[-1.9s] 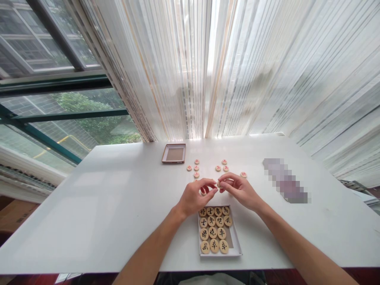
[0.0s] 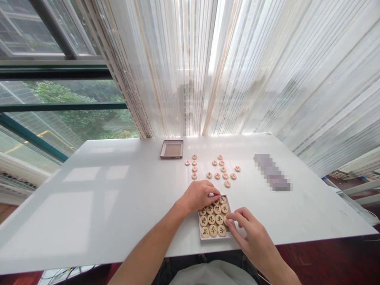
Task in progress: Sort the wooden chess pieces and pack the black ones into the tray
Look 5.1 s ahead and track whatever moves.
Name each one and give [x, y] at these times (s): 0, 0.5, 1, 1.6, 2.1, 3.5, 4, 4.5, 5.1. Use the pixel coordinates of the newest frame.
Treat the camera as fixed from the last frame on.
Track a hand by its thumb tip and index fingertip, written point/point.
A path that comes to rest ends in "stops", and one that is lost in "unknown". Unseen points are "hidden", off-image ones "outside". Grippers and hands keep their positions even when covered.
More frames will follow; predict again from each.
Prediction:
round wooden chess piece with black character: [209, 175] [209, 175] [209, 175] [209, 175] [208, 170] [215, 208] stops
left hand: [221, 197]/[219, 198] [220, 197]/[219, 197] [219, 195]/[218, 195] [209, 176]/[209, 171] [210, 174]/[211, 170] [217, 213]/[219, 200] [215, 211]/[218, 197] [217, 210]/[218, 204] [215, 210]/[216, 205]
right hand: [230, 222]/[226, 221] [229, 221]/[227, 222] [237, 209]/[233, 209] [240, 204]/[236, 204] [241, 203]/[236, 202] [224, 212]/[220, 205] [224, 211]/[219, 204] [223, 211]/[218, 202] [224, 212]/[221, 203]

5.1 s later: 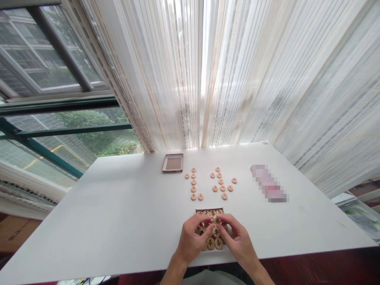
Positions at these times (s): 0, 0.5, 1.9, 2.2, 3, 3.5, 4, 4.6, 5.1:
round wooden chess piece with black character: [214, 220] [231, 213] [229, 209] [231, 209] [230, 208] [231, 210] [223, 219] stops
left hand: [212, 224]/[213, 219] [206, 236]/[208, 221] [220, 253]/[219, 227] [215, 241]/[218, 225] [214, 238]/[219, 224] [206, 222]/[210, 216] [225, 224]/[225, 217] stops
right hand: [220, 225]/[217, 217] [230, 216]/[229, 210] [230, 215]/[229, 207] [231, 214]/[229, 206] [232, 214]/[229, 205] [232, 216]/[229, 206] [230, 226]/[220, 216] [227, 222]/[224, 218] [228, 224]/[225, 219]

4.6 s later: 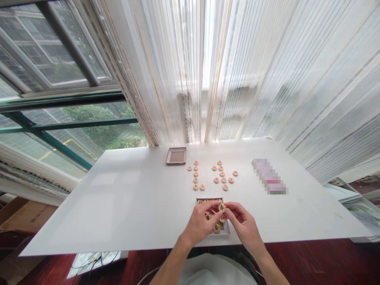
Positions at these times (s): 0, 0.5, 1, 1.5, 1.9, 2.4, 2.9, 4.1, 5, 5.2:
round wooden chess piece with black character: [222, 207] [222, 208] [222, 208] [221, 206] [219, 210] hidden hidden hidden [224, 222] [224, 222]
left hand: [223, 212]/[225, 203] [223, 213]/[226, 203] [222, 211]/[224, 205] [220, 209]/[221, 205] [219, 212]/[220, 209] [223, 227]/[225, 224] [227, 226]/[227, 225] [228, 233]/[226, 225] [205, 227]/[203, 202] [204, 236]/[200, 204]
right hand: [226, 209]/[223, 206] [227, 211]/[224, 207] [226, 211]/[223, 207] [228, 211]/[224, 207] [231, 212]/[228, 208] [230, 216]/[225, 210] [230, 215]/[225, 211] [230, 215]/[226, 211] [229, 222]/[225, 211] [228, 233]/[223, 212]

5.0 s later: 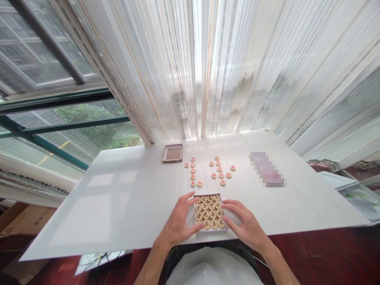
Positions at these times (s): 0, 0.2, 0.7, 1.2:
left hand: [202, 223]/[200, 200] [202, 233]/[197, 202] [204, 227]/[199, 198] [204, 225]/[199, 196]
right hand: [227, 217]/[222, 207] [225, 228]/[221, 208] [225, 223]/[219, 206] [224, 221]/[220, 204]

